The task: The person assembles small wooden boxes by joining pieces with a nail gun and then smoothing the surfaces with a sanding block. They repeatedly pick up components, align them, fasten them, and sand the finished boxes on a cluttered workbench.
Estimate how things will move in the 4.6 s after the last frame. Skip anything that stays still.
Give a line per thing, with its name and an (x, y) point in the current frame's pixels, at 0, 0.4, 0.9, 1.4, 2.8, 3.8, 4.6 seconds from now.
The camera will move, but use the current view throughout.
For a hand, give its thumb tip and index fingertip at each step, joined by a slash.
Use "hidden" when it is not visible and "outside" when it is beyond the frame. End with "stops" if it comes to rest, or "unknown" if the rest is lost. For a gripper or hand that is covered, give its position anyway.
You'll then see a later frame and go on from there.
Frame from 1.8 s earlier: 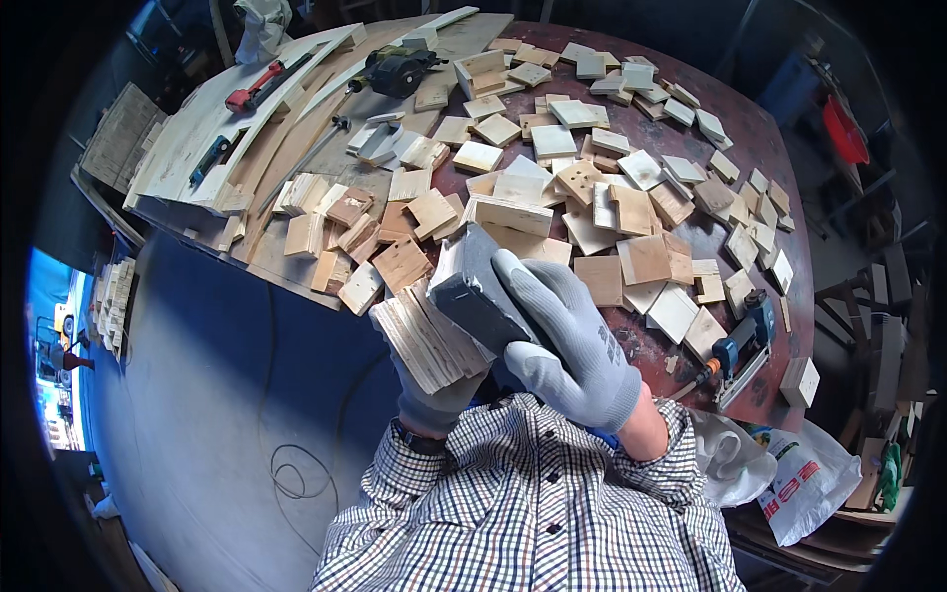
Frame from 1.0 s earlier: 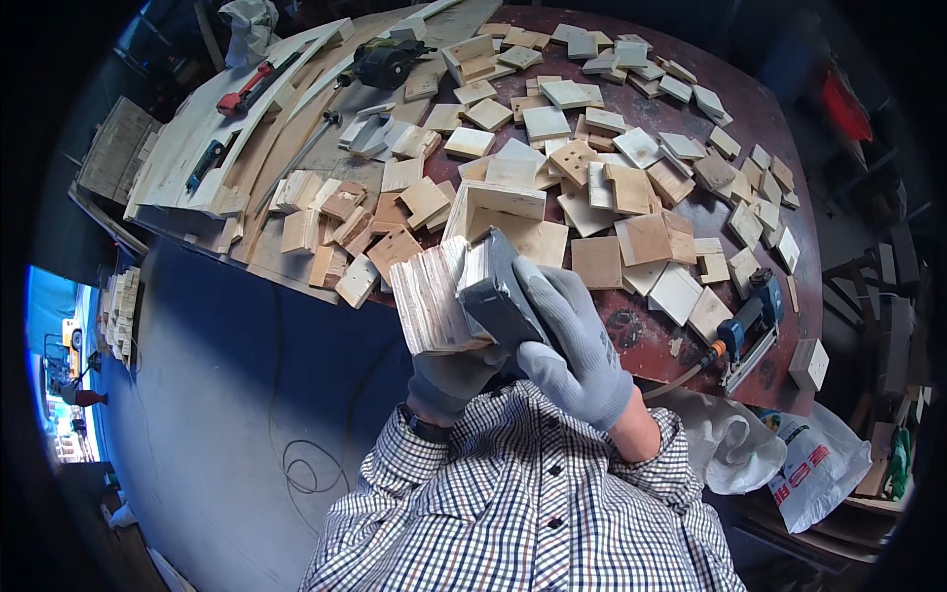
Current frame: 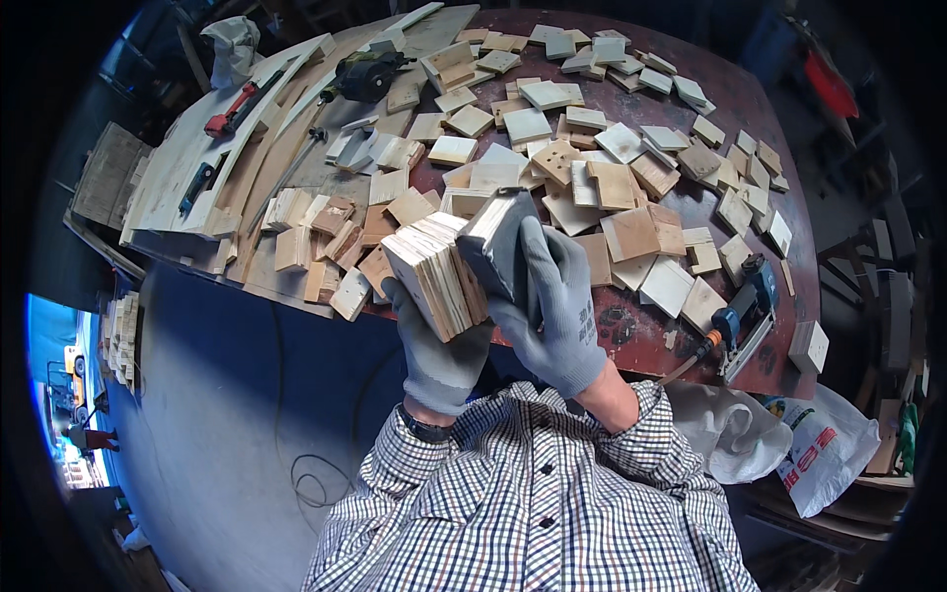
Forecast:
layered plywood block: (436, 275) (451, 296) (480, 316) (465, 352) (450, 324) (469, 311) (462, 313)
dark gray sanding block: (503, 252) (567, 267) (531, 269) (495, 310) (529, 275) (560, 267) (535, 294)
left hand: (380, 285)/(436, 246) (418, 341)/(390, 259) (513, 377)/(412, 274) (507, 334)/(446, 280) (409, 386)/(406, 290) (405, 334)/(445, 287) (475, 370)/(416, 280)
right hand: (494, 318)/(523, 236) (567, 283)/(580, 226) (549, 310)/(546, 257) (507, 362)/(524, 282) (539, 325)/(553, 244) (575, 281)/(581, 226) (544, 293)/(541, 260)

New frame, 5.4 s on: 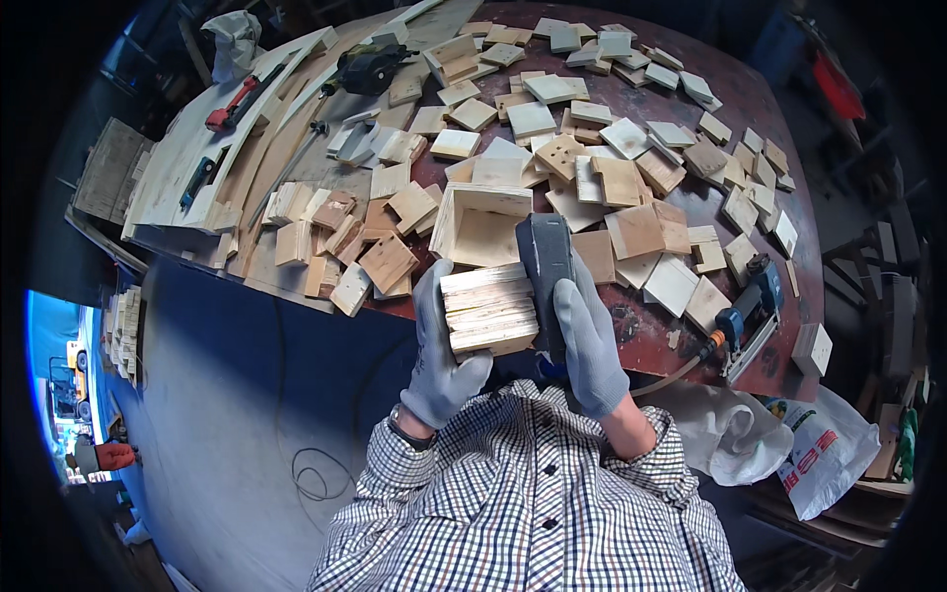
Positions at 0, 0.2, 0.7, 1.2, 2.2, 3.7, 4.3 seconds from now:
layered plywood block: (488, 311) (475, 318) (459, 324) (462, 316) (456, 306) (474, 319) (454, 324)
dark gray sanding block: (547, 281) (536, 297) (483, 265) (504, 238) (525, 244) (509, 275) (498, 288)
left hand: (495, 359)/(443, 270) (477, 367)/(433, 268) (397, 294)/(458, 267) (415, 295)/(469, 275) (436, 293)/(484, 281) (425, 295)/(467, 277) (420, 295)/(466, 270)
right hand: (562, 284)/(554, 246) (552, 305)/(553, 249) (505, 323)/(493, 247) (517, 264)/(512, 210) (536, 261)/(537, 208) (513, 322)/(525, 253) (505, 337)/(514, 266)

